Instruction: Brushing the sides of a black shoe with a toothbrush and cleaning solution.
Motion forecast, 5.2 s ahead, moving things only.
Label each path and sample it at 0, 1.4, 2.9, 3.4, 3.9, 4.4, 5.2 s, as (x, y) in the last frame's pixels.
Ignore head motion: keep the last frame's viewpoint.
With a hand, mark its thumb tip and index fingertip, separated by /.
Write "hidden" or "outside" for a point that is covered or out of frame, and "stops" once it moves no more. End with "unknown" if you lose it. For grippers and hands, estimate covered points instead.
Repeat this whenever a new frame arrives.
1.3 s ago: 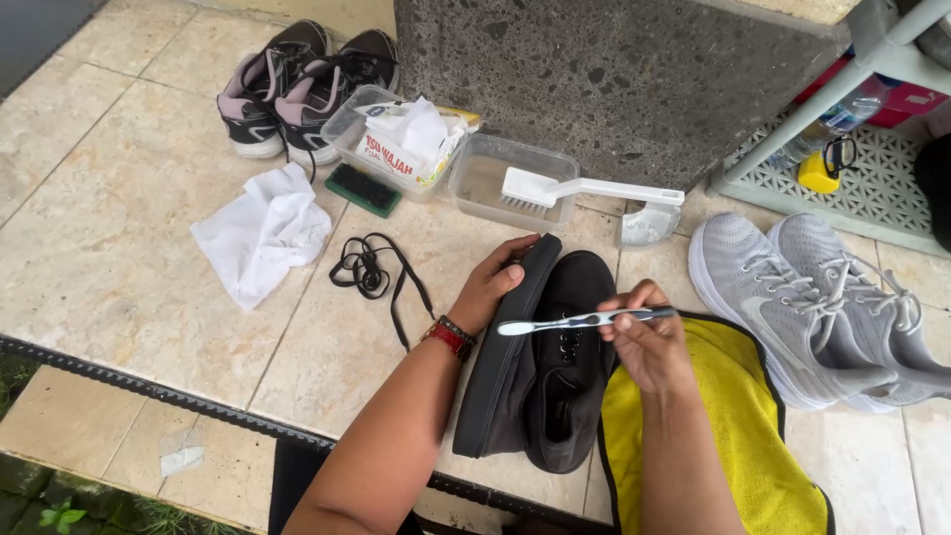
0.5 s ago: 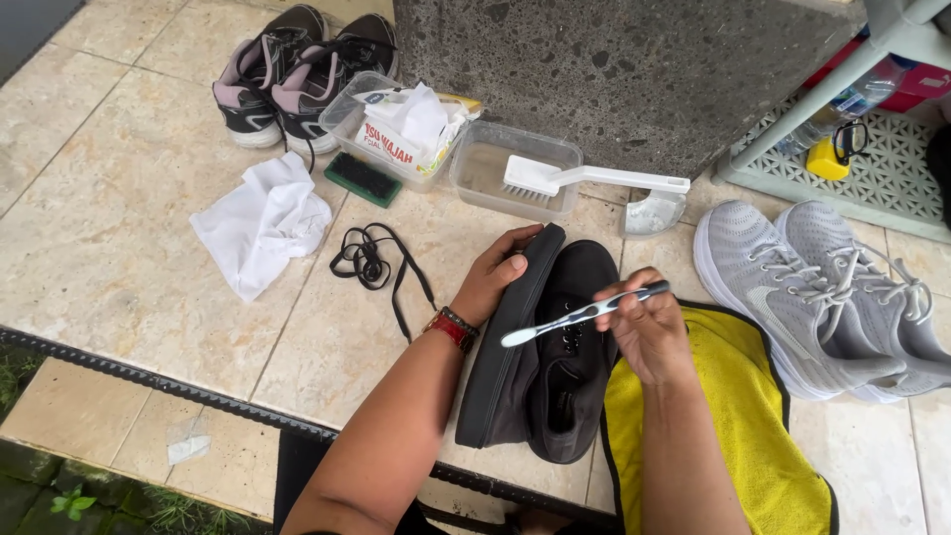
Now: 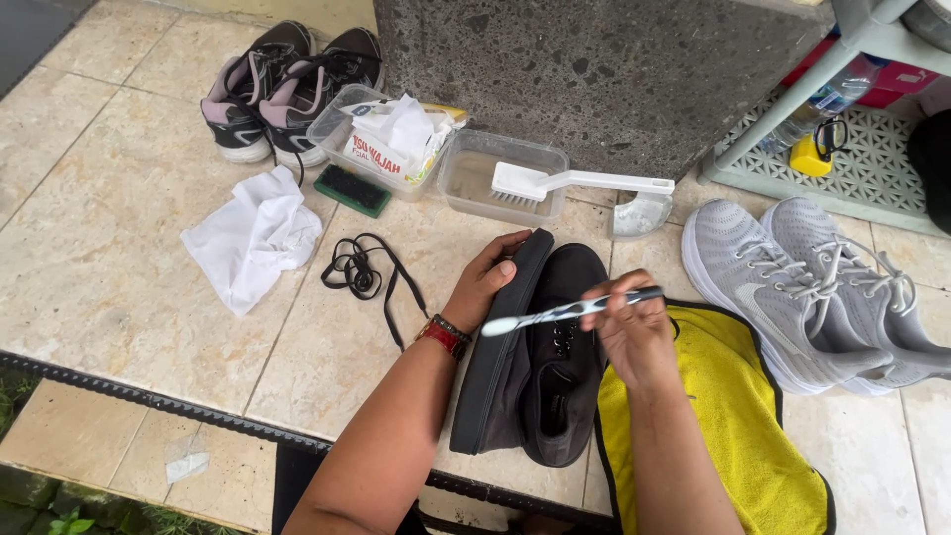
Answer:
black canvas shoe: (498, 351) (503, 349) (502, 348) (502, 348) (506, 368) (504, 377) (505, 345)
black and white toothbrush: (574, 311) (583, 306) (559, 338) (572, 335) (553, 355) (556, 357) (558, 368)
left hand: (515, 260)/(528, 232) (517, 262)/(531, 232) (520, 263)/(532, 233) (518, 263)/(530, 234) (527, 277)/(534, 255) (525, 287)/(527, 269) (514, 436)/(476, 343)
right hand: (617, 295)/(617, 290) (630, 292)/(632, 289) (590, 319)/(596, 314) (605, 310)/(610, 309) (586, 332)/(592, 325) (593, 335)/(591, 333) (594, 355)/(599, 358)

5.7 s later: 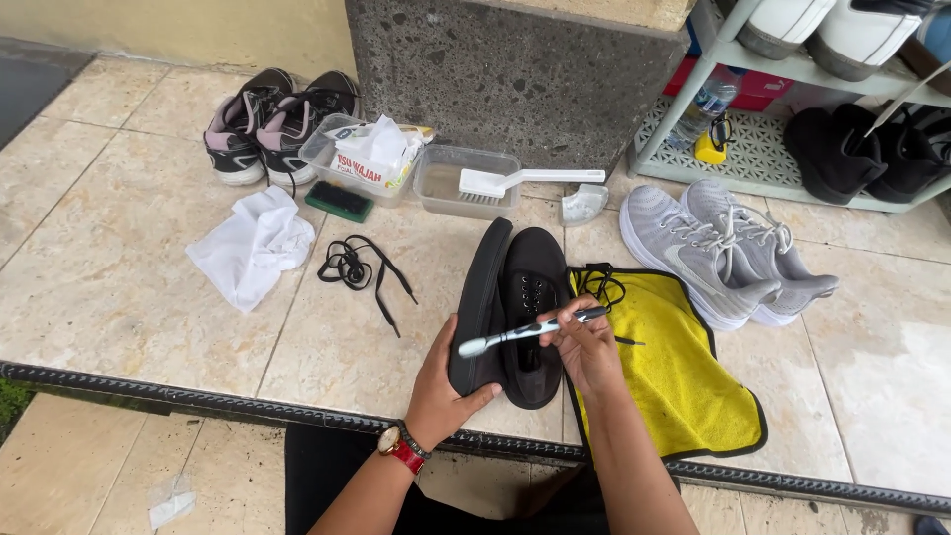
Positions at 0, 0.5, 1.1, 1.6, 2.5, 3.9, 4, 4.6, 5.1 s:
black canvas shoe: (480, 312) (479, 311) (478, 314) (477, 313) (477, 311) (482, 342) (481, 343) stops
black and white toothbrush: (533, 330) (534, 337) (530, 350) (531, 347) (546, 314) (554, 344) (581, 319) (597, 316) (581, 332)
left hand: (497, 386)/(453, 317) (496, 386)/(453, 317) (495, 386)/(452, 317) (497, 386)/(451, 315) (495, 388)/(451, 316) (465, 409)/(458, 334) (468, 415)/(459, 337) (459, 420)/(446, 339) (458, 421)/(443, 336)
right hand: (561, 315)/(566, 320) (566, 332)/(572, 332) (559, 342)/(564, 347) (566, 336)/(569, 337) (582, 313)/(582, 317) (586, 347)/(589, 342) (614, 339)/(616, 337) (635, 337)/(638, 334) (624, 347)/(626, 345)

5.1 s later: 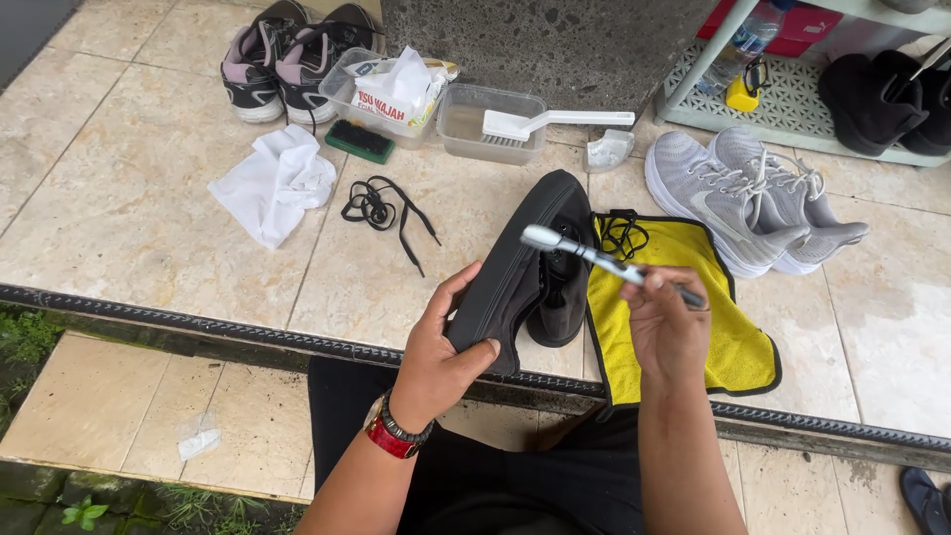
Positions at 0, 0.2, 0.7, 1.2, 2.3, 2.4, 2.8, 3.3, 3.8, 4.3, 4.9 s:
black canvas shoe: (514, 272) (514, 274) (511, 276) (507, 271) (494, 279) (493, 280) (491, 276) (489, 278) stops
black and white toothbrush: (612, 266) (606, 269) (605, 263) (606, 252) (574, 272) (597, 258) (569, 277) (575, 263) (549, 275) (543, 290) (551, 296)
left hand: (496, 341)/(481, 262) (494, 345)/(481, 267) (493, 347)/(481, 268) (488, 344)/(474, 267) (481, 343)/(475, 271) (480, 342)/(474, 269) (478, 338)/(470, 268) (476, 339)/(468, 268) stops
right hand: (655, 280)/(658, 277) (643, 281)/(647, 278) (643, 278)/(644, 275) (640, 271)/(642, 265) (606, 294)/(610, 285) (630, 280)/(630, 274) (607, 295)/(604, 285) (608, 286)/(606, 277) (578, 306)/(577, 287) (563, 317)/(561, 305) (577, 318)/(563, 297)

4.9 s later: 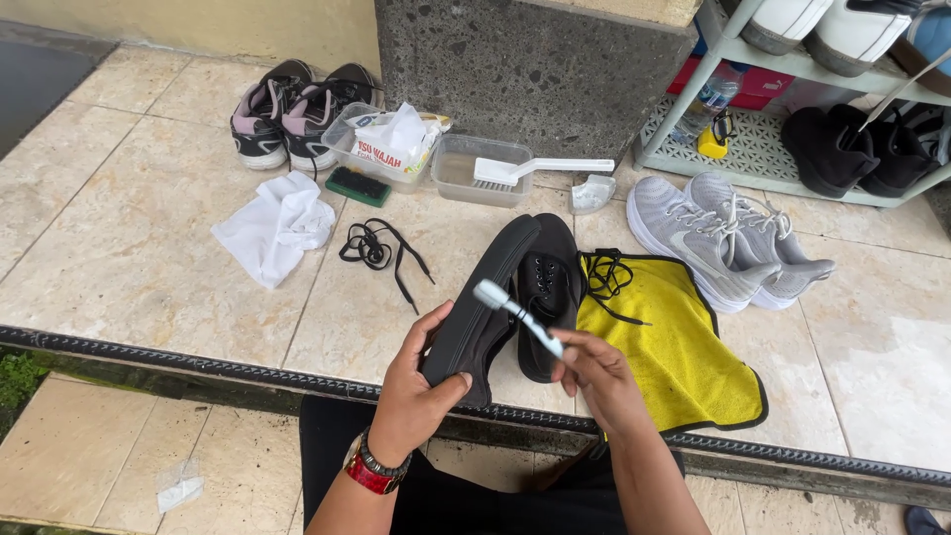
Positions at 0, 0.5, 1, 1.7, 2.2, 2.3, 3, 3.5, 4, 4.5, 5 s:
black and white toothbrush: (541, 334) (536, 334) (551, 309) (527, 334) (524, 331) (542, 299) (539, 295) (542, 291) (540, 294) (544, 285) (547, 282)
left hand: (465, 374)/(456, 307) (466, 376)/(459, 307) (464, 373)/(455, 306) (467, 363)/(459, 302) (468, 364)/(458, 299) (460, 364)/(454, 303) (488, 325)/(460, 274) (488, 326)/(464, 270) (489, 328)/(475, 269) stops
right hand: (566, 355)/(552, 335) (562, 355)/(545, 334) (570, 341)/(563, 314) (544, 358)/(536, 340) (546, 353)/(533, 326) (561, 324)/(550, 296) (559, 315)/(547, 292) (561, 311)/(550, 288) (562, 314)/(550, 291) (565, 305)/(555, 285) (569, 304)/(558, 283)

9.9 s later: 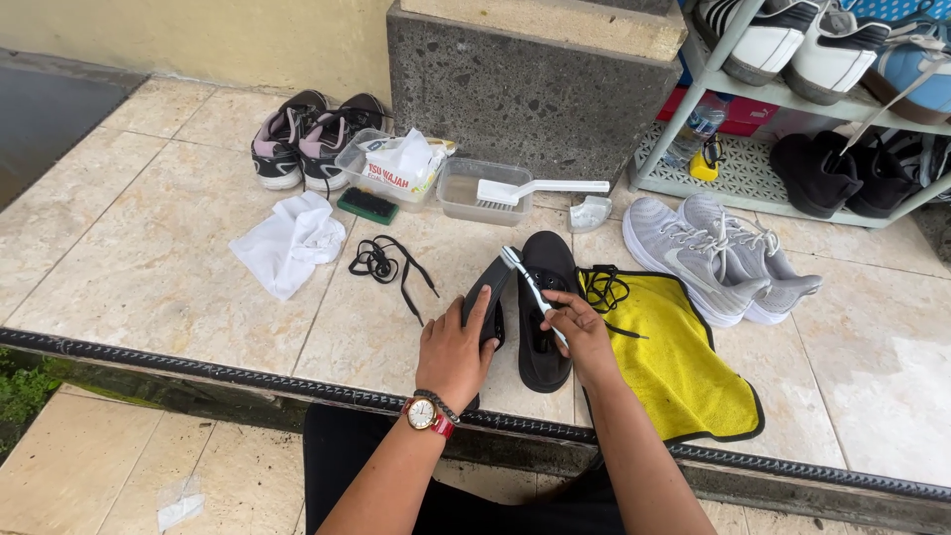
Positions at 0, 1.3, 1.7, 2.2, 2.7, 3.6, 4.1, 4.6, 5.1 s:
black and white toothbrush: (538, 296) (543, 283) (549, 298) (525, 304) (518, 324) (527, 307) (528, 316) (518, 319) (537, 295)
left hand: (491, 339)/(483, 286) (492, 339)/(484, 290) (484, 329)/(464, 299) (454, 330)/(452, 290) (460, 334)/(466, 303) (449, 332)/(449, 293) (458, 333)/(456, 294) (459, 333)/(451, 298) (472, 310)/(457, 287)
right hand: (549, 313)/(545, 295) (553, 305)/(548, 282) (559, 322)/(553, 294) (533, 332)/(529, 299) (529, 350)/(523, 315) (535, 331)/(531, 303) (540, 341)/(532, 308) (529, 342)/(521, 310) (547, 316)/(545, 294)

